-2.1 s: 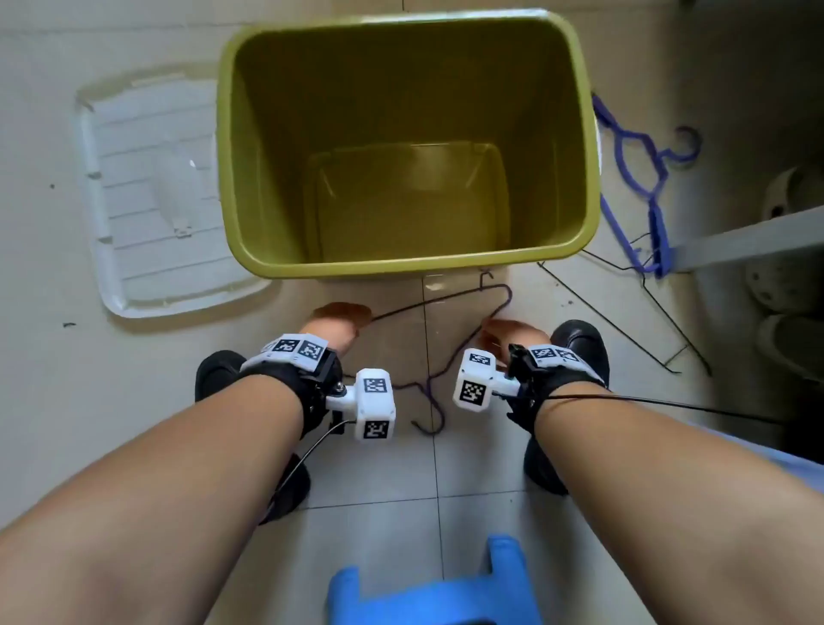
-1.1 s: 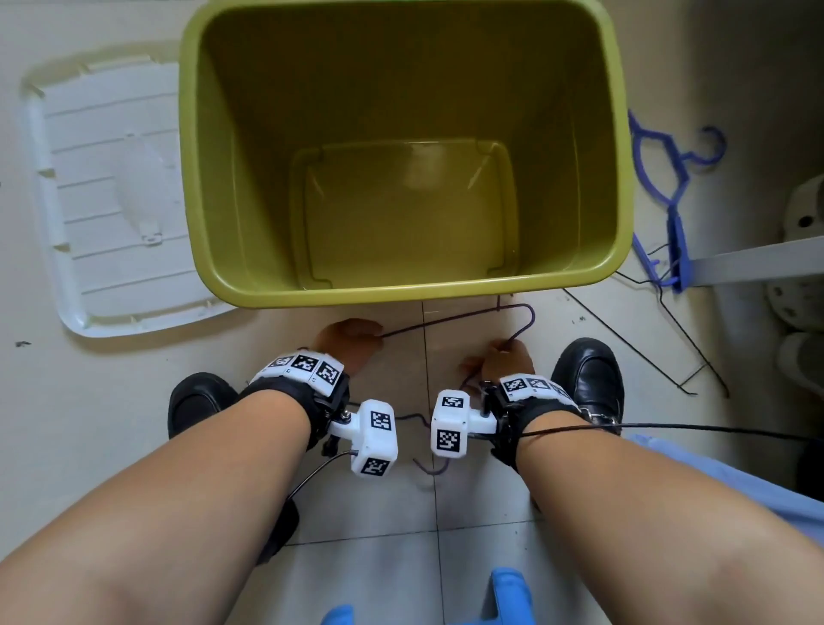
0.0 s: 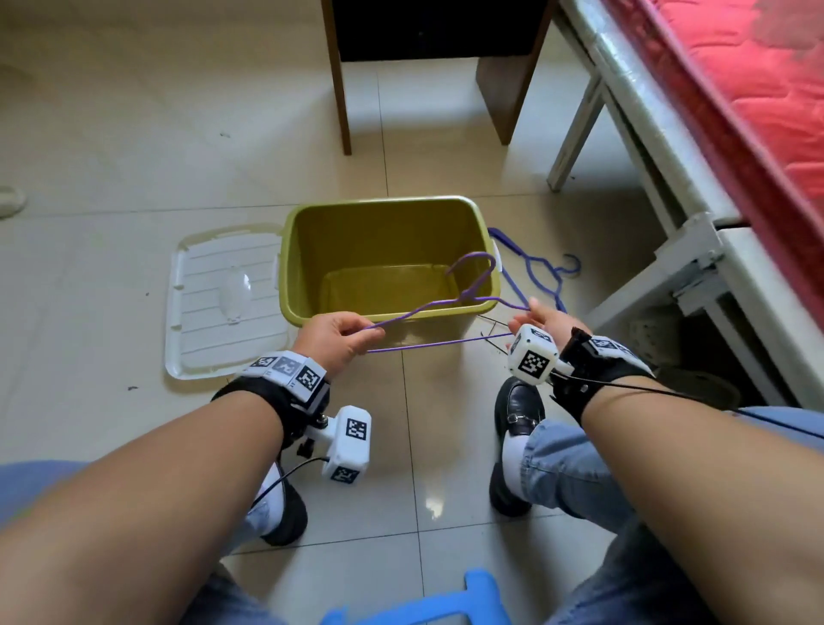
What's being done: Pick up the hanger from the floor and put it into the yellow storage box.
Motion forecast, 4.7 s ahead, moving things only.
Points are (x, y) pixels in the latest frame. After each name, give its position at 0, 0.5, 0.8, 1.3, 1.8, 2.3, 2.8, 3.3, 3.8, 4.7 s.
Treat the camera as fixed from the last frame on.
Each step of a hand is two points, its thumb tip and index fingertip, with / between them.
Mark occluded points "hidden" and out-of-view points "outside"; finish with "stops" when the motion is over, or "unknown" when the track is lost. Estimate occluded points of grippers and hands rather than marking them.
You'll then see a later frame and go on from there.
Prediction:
purple wire hanger: (451, 316) (417, 246) (417, 252) (424, 234) (398, 255) (402, 272) (412, 284) (366, 274) stops
black wire hanger: (496, 335) (496, 335) (496, 335) (496, 335) (496, 335) (496, 335) (496, 335) (496, 335) (496, 335) (548, 299)
left hand: (384, 330)/(381, 336) (332, 268)/(338, 291) (338, 260)/(348, 290) (305, 249)/(308, 248) (330, 223)/(322, 222) (382, 230)/(378, 231) (408, 238)/(411, 241) (474, 213)/(474, 208) (492, 235)/(468, 227) (494, 235)/(470, 228)
right hand: (529, 300)/(514, 317) (514, 294)/(544, 238) (511, 288)/(524, 201) (517, 266)/(520, 214) (470, 247)/(467, 212) (452, 253)/(440, 222) (440, 257)/(429, 234) (534, 228)/(530, 224) (540, 314)/(563, 302) (557, 279)/(542, 296)

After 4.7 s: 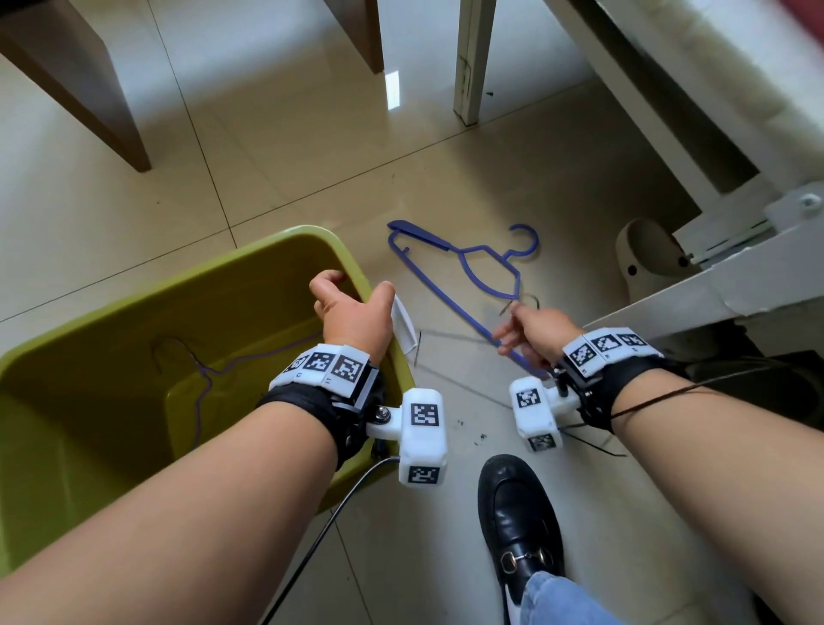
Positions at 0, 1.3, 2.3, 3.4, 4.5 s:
black wire hanger: (509, 380) (268, 334) (278, 378) stops
blue plastic hanger: (479, 281) (479, 281) (479, 281) (472, 290) (272, 236)
left hand: (384, 283)/(343, 276) (241, 402)/(176, 334) (247, 368)/(223, 360) (443, 291)/(433, 287) (139, 275)/(98, 268)
right hand: (512, 302)/(497, 339) (337, 249)/(339, 272) (289, 284)/(290, 283) (518, 372)/(506, 323) (389, 318)/(393, 243)

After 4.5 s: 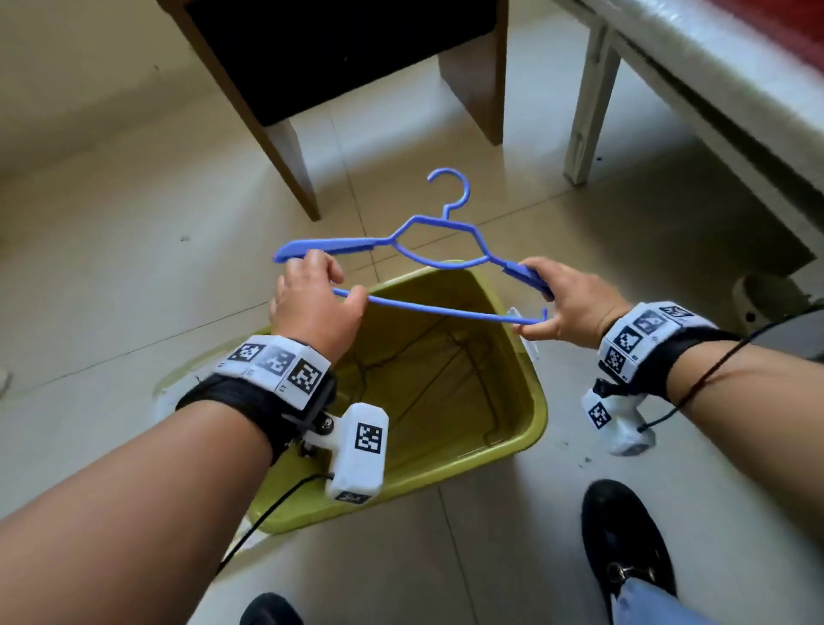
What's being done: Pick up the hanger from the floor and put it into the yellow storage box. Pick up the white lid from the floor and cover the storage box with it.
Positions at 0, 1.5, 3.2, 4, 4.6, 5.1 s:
blue plastic hanger: (431, 264) (334, 463) stops
white plastic lid: (180, 387) (180, 387) (137, 495) outside hidden hidden
left hand: (357, 285)/(339, 278) (187, 402)/(195, 405) (181, 584)/(190, 589) (21, 568)/outside outside outside
right hand: (514, 330)/(518, 273) (293, 368)/(313, 327) (286, 514)/(296, 524) (38, 491)/(51, 479) outside (342, 197)/(417, 205)

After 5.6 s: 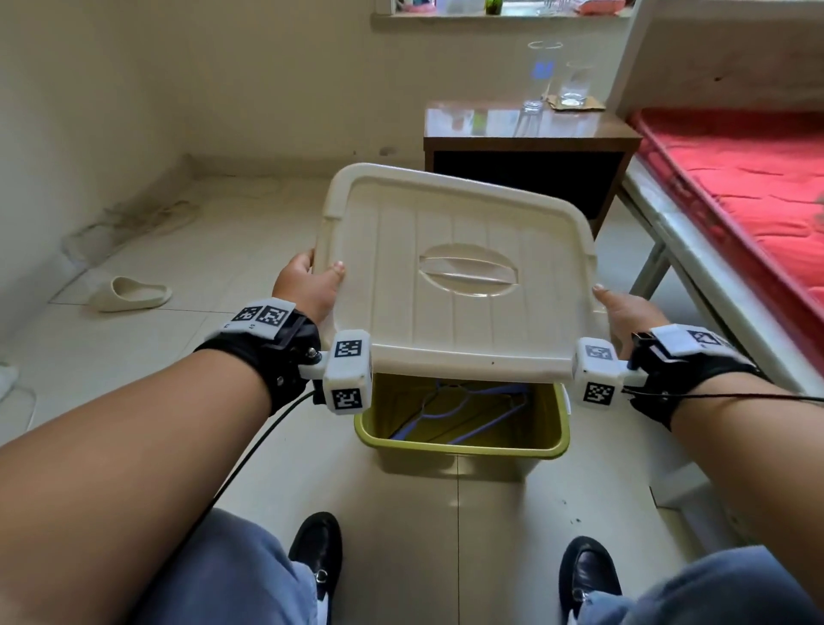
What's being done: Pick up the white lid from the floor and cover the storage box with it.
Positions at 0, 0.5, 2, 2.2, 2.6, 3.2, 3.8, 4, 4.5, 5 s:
white plastic lid: (463, 271) (479, 313) (452, 403) stops
left hand: (342, 260)/(333, 255) (366, 298)/(346, 293) (358, 405)/(354, 397) (361, 404)/(361, 399) (360, 409)/(358, 402) (359, 416)/(320, 413) (360, 398)/(345, 407) stops
right hand: (590, 278)/(605, 303) (594, 333)/(597, 343) (551, 411)/(560, 403) (548, 409)/(558, 404) (546, 415)/(559, 412) (544, 414)/(578, 423) (544, 406)/(556, 418) stops

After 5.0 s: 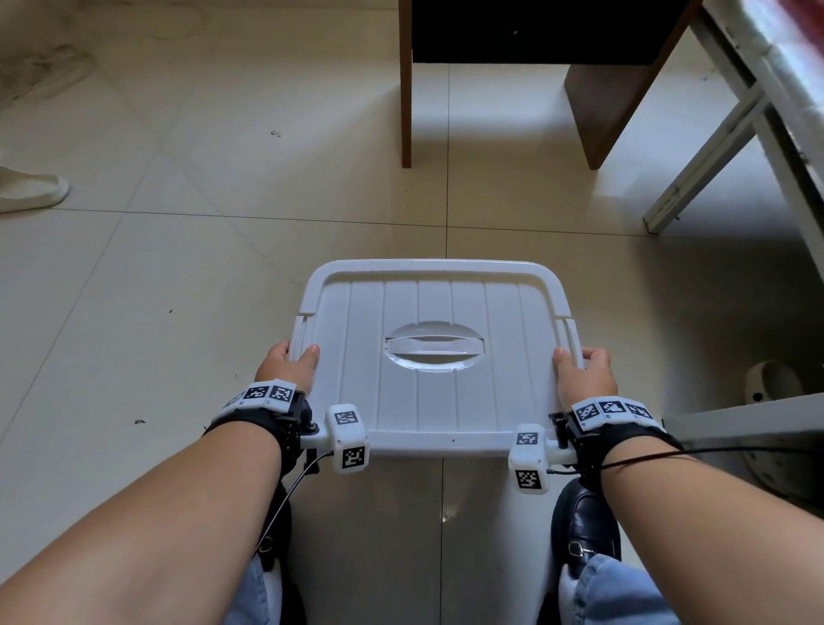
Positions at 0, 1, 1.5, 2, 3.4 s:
white plastic lid: (435, 352) (431, 335) (418, 332) (453, 294) (654, 294)
left hand: (313, 345)/(300, 345) (324, 383)/(319, 395) (412, 399)/(398, 425) (430, 352)/(397, 364) (575, 369)/(561, 352)
right hand: (564, 350)/(576, 355) (529, 433)/(538, 448) (511, 390)/(528, 418) (509, 387)/(519, 391) (634, 385)/(630, 403)

